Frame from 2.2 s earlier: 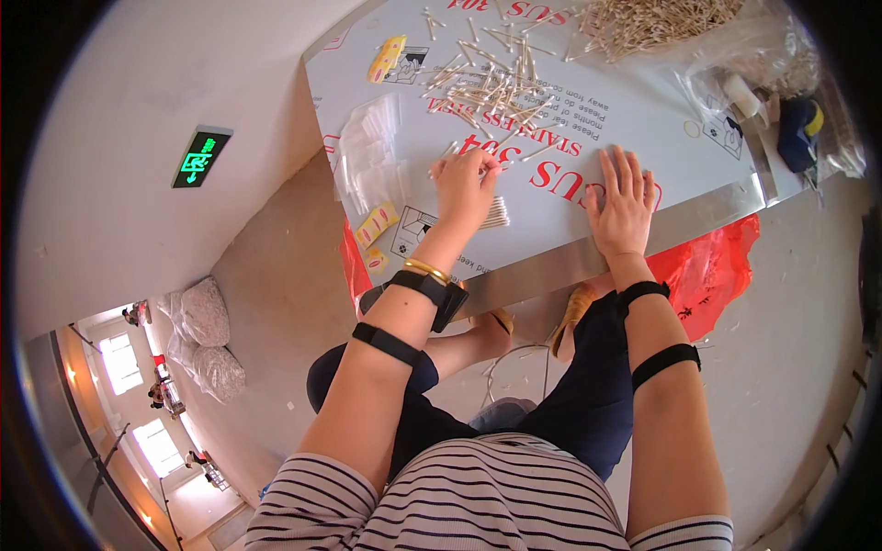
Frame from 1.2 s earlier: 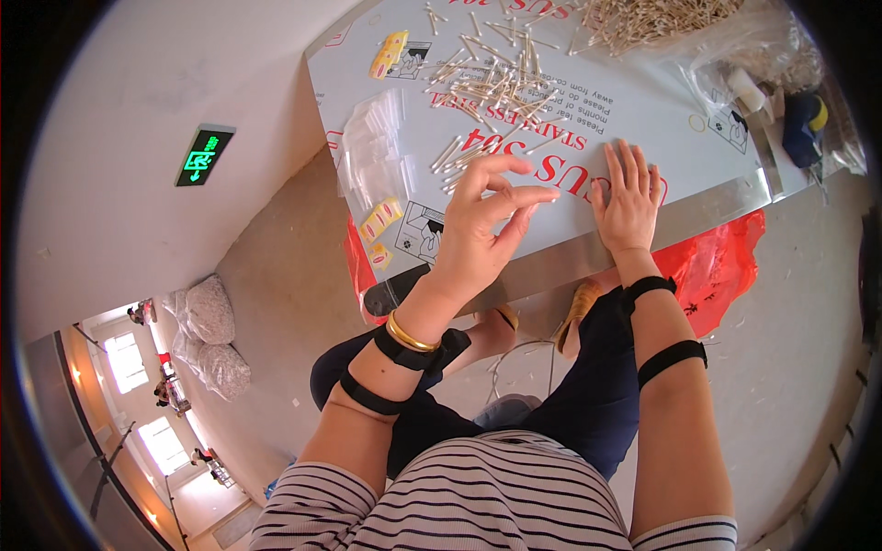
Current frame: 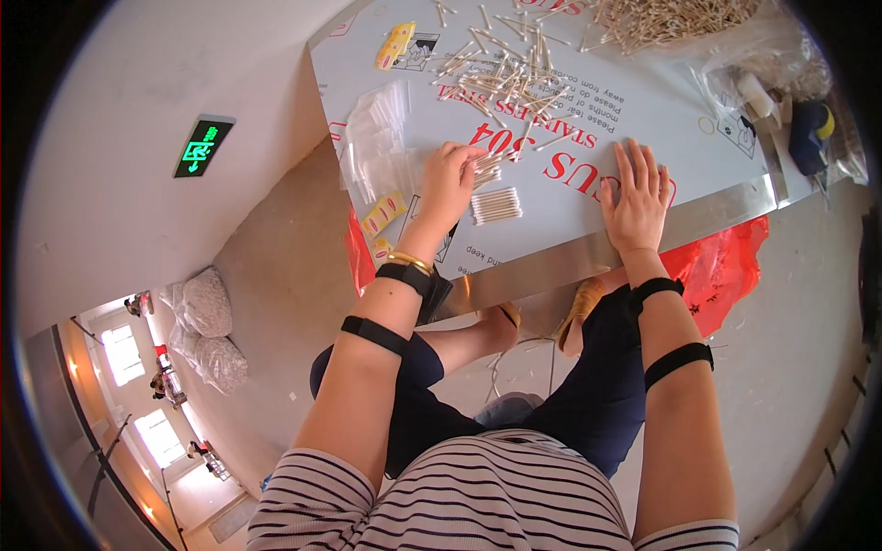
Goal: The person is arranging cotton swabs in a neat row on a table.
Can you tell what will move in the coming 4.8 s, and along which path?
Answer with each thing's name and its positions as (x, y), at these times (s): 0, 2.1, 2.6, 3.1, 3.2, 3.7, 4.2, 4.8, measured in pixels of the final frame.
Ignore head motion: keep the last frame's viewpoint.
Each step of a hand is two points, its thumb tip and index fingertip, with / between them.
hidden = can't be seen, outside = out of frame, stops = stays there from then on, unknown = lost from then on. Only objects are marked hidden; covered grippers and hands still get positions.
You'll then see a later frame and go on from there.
left hand: (473, 166)/(479, 149) (513, 208)/(488, 157) (490, 211)/(442, 185) (480, 208)/(440, 177) (477, 208)/(441, 176) (492, 209)/(471, 173) unknown

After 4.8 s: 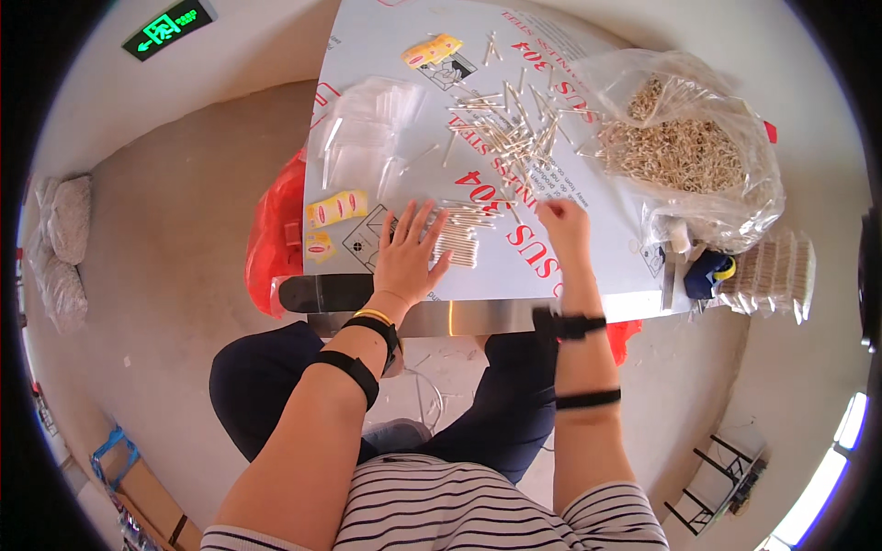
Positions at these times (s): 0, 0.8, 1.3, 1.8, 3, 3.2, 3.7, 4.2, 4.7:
right hand: (541, 211)/(546, 211) (542, 235)/(552, 217) (533, 200)/(532, 192) (499, 200)/(498, 195) (504, 197)/(505, 195) (487, 194)/(489, 191) (473, 178)/(480, 169) (471, 192)/(473, 186) (480, 230)/(478, 193)

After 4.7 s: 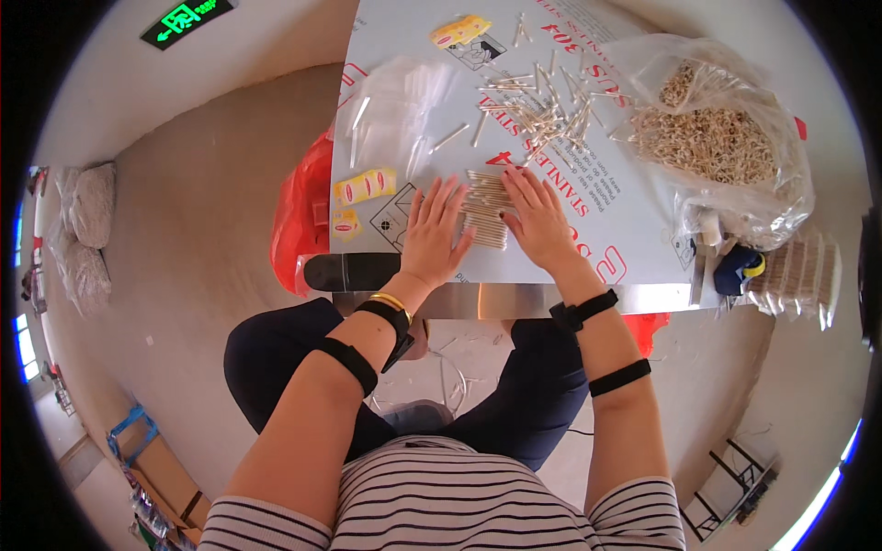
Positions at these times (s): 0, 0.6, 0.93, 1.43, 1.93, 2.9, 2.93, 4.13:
row of cotton swabs: (487, 211) (506, 210) (502, 208) (488, 205) stops
left hand: (476, 226)/(465, 184) (504, 219)/(496, 170) (503, 221)/(495, 169) (484, 222)/(460, 169) (482, 220)/(461, 169) (471, 227)/(465, 180) (471, 227)/(465, 179) (479, 233)/(461, 180)
right hand: (508, 212)/(506, 174) (519, 219)/(532, 184) (504, 219)/(520, 184) (492, 220)/(522, 181) (487, 218)/(519, 180) unknown

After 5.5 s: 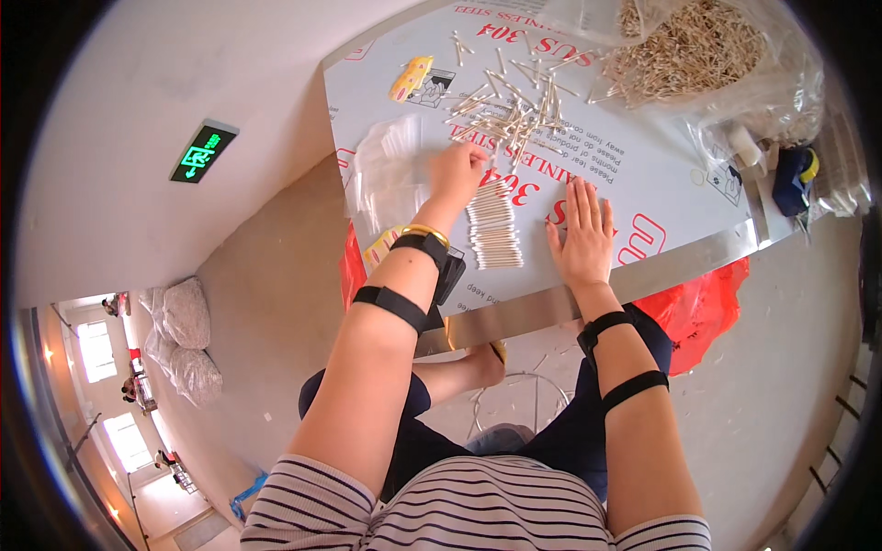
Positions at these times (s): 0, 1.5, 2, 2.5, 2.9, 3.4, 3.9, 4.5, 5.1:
cotton swab: hidden hidden hidden hidden hidden (497, 135) (465, 163) hidden hidden
left hand: (478, 160)/(480, 159) (475, 170)/(471, 166) (474, 174)/(468, 169) (517, 173)/(510, 168) (480, 146)/(481, 140) (491, 146)/(486, 144) (445, 166)/(441, 164) (694, 248)/(687, 227) (487, 124)/(455, 118)

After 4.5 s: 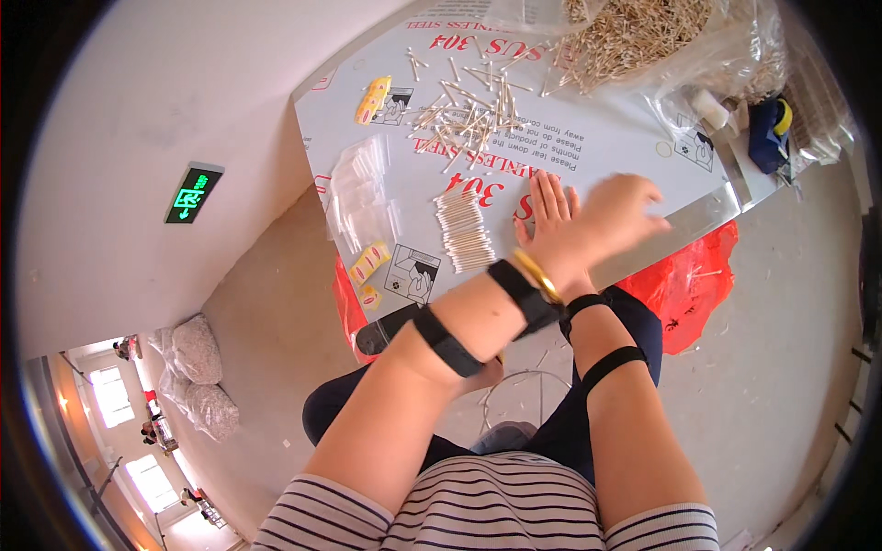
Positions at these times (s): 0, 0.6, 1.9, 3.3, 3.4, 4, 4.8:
left hand: (664, 220)/(655, 200) (448, 133)/(418, 131) (446, 182)/(447, 169) (444, 185)/(435, 176) (443, 184)/(434, 177) (438, 170)/(433, 166) (443, 160)/(440, 156)

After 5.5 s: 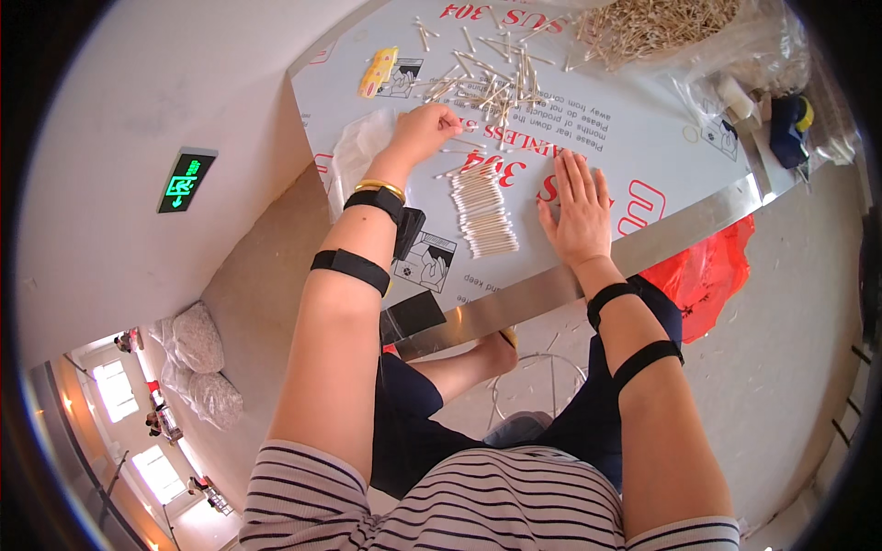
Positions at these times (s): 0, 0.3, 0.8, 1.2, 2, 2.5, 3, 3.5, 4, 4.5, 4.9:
left hand: (458, 133)/(454, 129) (460, 152)/(456, 148) (463, 153)/(461, 149) (458, 144)/(456, 136) (467, 179)/(462, 175) (467, 181)/(461, 178) (457, 147)/(452, 146) (452, 149)/(461, 143) (438, 169)/(427, 146) (452, 159)/(425, 130) (483, 169)/(460, 133)

